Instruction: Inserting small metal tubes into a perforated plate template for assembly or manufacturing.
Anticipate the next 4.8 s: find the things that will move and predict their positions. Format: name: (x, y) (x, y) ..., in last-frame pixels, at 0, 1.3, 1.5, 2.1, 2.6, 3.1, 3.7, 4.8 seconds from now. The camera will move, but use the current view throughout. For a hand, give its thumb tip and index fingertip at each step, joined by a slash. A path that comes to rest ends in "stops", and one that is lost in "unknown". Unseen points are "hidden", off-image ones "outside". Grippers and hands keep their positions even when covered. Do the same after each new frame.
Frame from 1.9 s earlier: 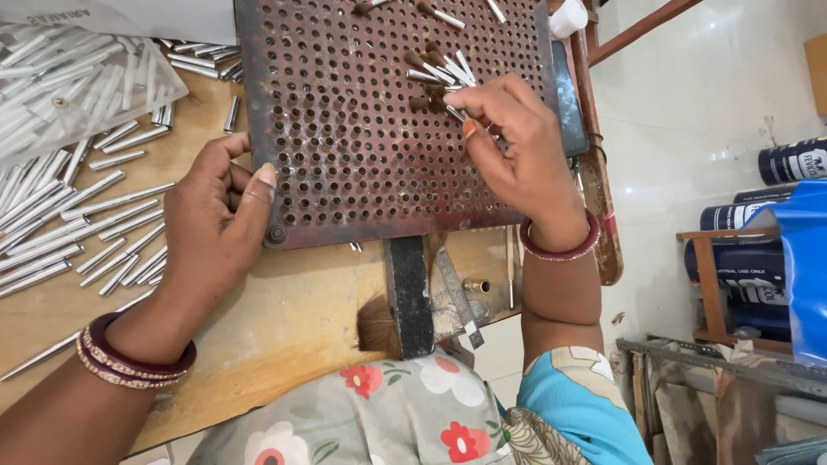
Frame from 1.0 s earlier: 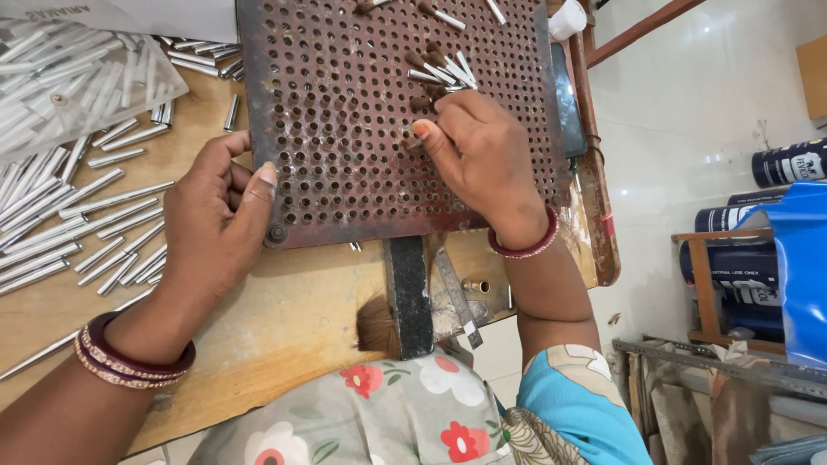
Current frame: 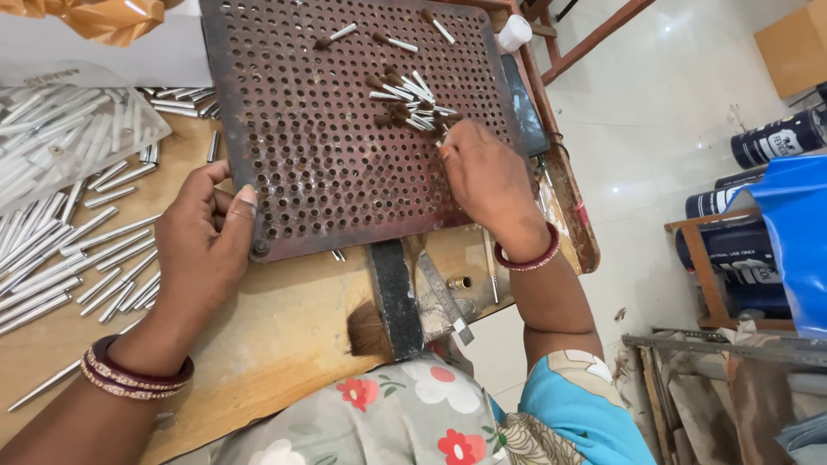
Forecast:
metal ferrule with brown bristles: hidden hidden (449, 139) (399, 121) (353, 156) hidden hidden hidden
metal ferrule with brown bristles: (337, 35) (337, 35) (337, 35) (337, 35) (337, 35) (337, 35) (340, 33) (343, 121)
right hand: (447, 147)/(456, 144) (382, 119)/(402, 118) (446, 123)/(459, 125) (416, 120)/(426, 125) (364, 144)/(371, 136) (318, 145)/(362, 135) (363, 45)/(370, 42) (340, 105)/(370, 102)

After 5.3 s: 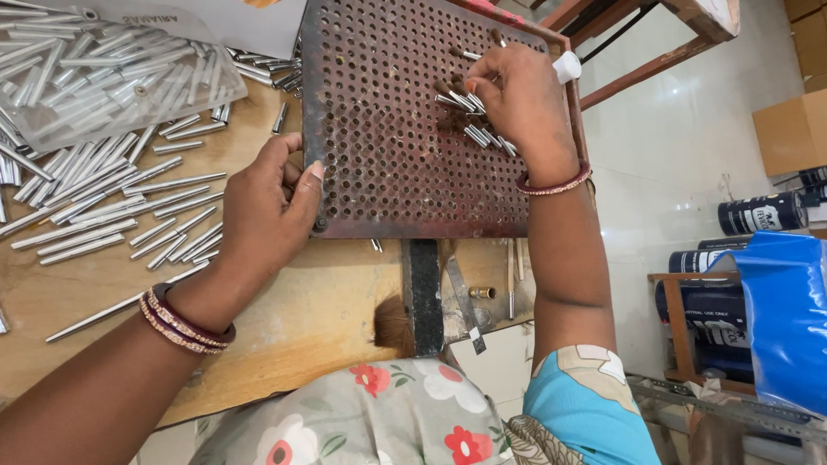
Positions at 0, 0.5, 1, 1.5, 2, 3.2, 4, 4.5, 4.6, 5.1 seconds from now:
metal ferrule with brown bristles: hidden hidden (439, 104) (416, 125) hidden hidden hidden hidden hidden hidden
metal ferrule with brown bristles: hidden hidden hidden hidden hidden hidden (440, 133) (410, 142) hidden hidden
right hand: (468, 78)/(477, 73) (462, 100)/(470, 97) (454, 94)/(458, 93) (413, 114)/(440, 116) (443, 104)/(437, 72) (401, 105)/(434, 106) (454, 127)/(464, 132) (415, 132)/(436, 129) (400, 134)/(435, 130) (404, 138)/(420, 127)

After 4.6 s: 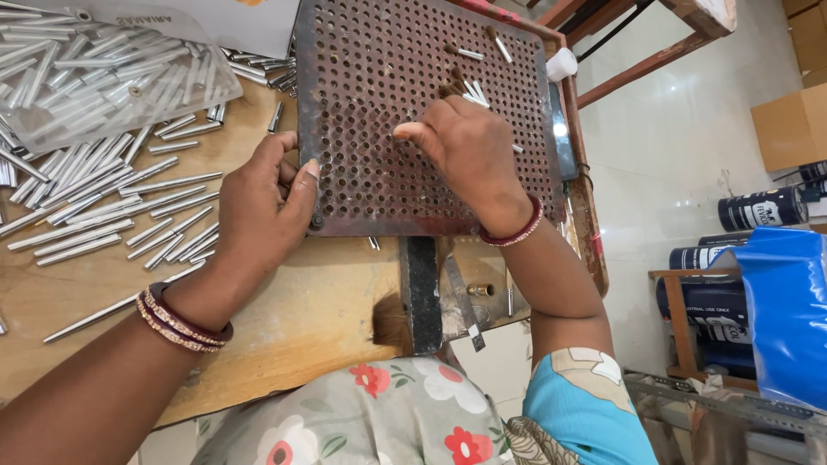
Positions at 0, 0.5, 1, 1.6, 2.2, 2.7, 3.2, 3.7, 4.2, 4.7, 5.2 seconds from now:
metal ferrule with brown bristles: hidden hidden (469, 131) (465, 124) (421, 133) hidden hidden hidden hidden hidden hidden
metal ferrule with brown bristles: hidden hidden hidden hidden hidden hidden (462, 145) (467, 126) (421, 139) hidden hidden
right hand: (397, 132)/(432, 128) (402, 135)/(418, 125) (481, 144)/(488, 135) (474, 116)/(481, 117) (434, 120)/(446, 122) (417, 108)/(444, 113) (474, 151)/(477, 145) (482, 124)/(490, 125) (435, 132)/(445, 128) (393, 129)/(436, 130) (492, 139)/(496, 129)

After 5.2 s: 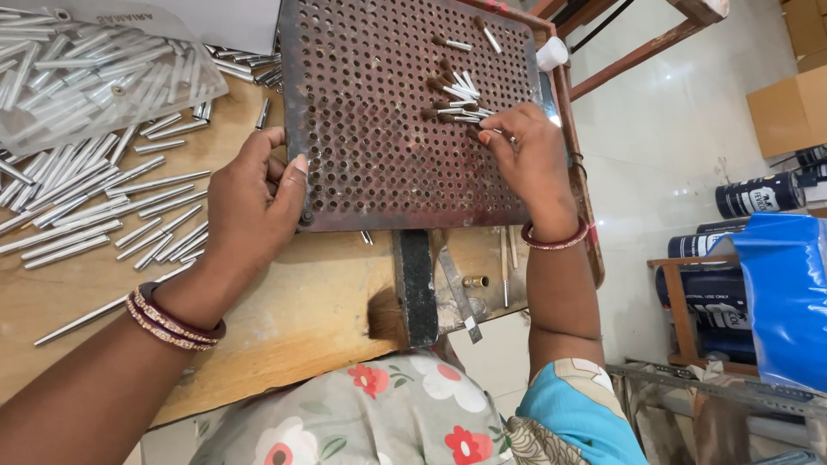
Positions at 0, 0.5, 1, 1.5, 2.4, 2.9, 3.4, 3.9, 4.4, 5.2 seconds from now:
metal ferrule with brown bristles: (490, 129) (451, 124) (416, 142) hidden hidden hidden hidden hidden hidden hidden
metal ferrule with brown bristles: hidden hidden hidden hidden (474, 116) (430, 139) hidden hidden hidden hidden
metal ferrule with brown bristles: (446, 112) (446, 112) (446, 112) (446, 112) (446, 112) (446, 112) (443, 111) (440, 110) (424, 109) hidden
right hand: (484, 132)/(489, 122) (467, 127)/(470, 121) (430, 132)/(436, 125) (382, 137)/(429, 138) (484, 126)/(489, 122) (449, 131)/(450, 127) (426, 103)/(444, 103) (453, 114)/(455, 103) (439, 97)/(448, 96) (481, 77)/(483, 80)

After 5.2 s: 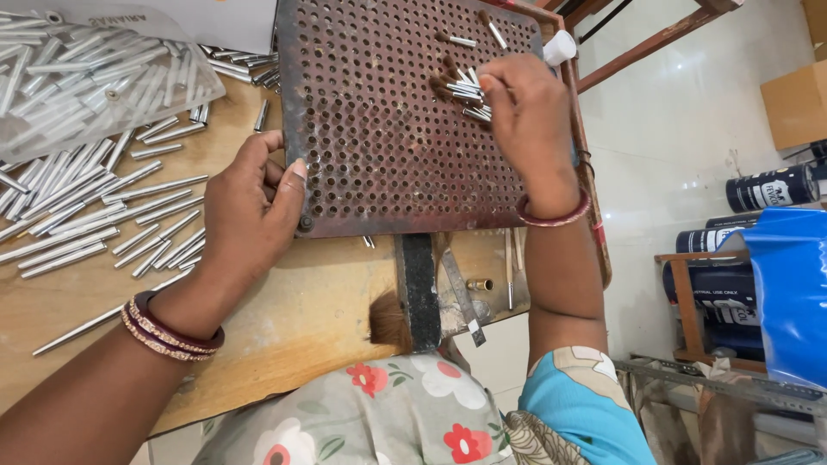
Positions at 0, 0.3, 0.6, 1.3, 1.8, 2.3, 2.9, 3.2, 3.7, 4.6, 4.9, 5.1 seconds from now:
metal ferrule with brown bristles: hidden (499, 129) (499, 113) (425, 122) hidden hidden hidden hidden hidden hidden hidden hidden
metal ferrule with brown bristles: hidden hidden hidden hidden hidden (471, 104) (436, 142) (429, 147) hidden hidden hidden hidden
metal ferrule with brown bristles: hidden hidden hidden hidden hidden hidden hidden hidden hidden (476, 133) (453, 109) (441, 110)
right hand: (485, 74)/(487, 77) (512, 138)/(517, 132) (506, 121)/(514, 122) (431, 108)/(452, 113) (480, 85)/(484, 70) (476, 112)/(469, 78) (452, 139)/(453, 128) (440, 133)/(462, 143) (461, 92)/(473, 94) (485, 138)/(493, 135) (463, 108)/(475, 115) (447, 106)/(462, 107)

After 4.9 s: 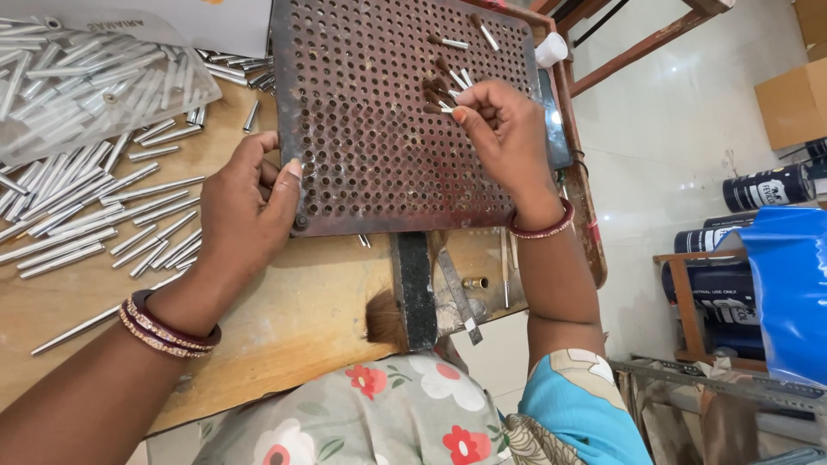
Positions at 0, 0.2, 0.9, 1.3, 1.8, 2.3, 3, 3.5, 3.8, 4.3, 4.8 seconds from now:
metal ferrule with brown bristles: (443, 108) (431, 110) (426, 115) hidden hidden hidden hidden hidden hidden hidden hidden
metal ferrule with brown bristles: hidden hidden hidden hidden hidden hidden hidden (455, 114) (452, 110) (437, 127) hidden
right hand: (453, 107)/(464, 114) (437, 105)/(451, 107) (439, 108)/(444, 108) (416, 94)/(455, 116) (449, 117)/(458, 114) (454, 105)/(464, 109) (418, 98)/(452, 113) (467, 128)/(476, 113) (465, 116)/(473, 115) (446, 112)/(464, 118) (453, 113)/(469, 109)

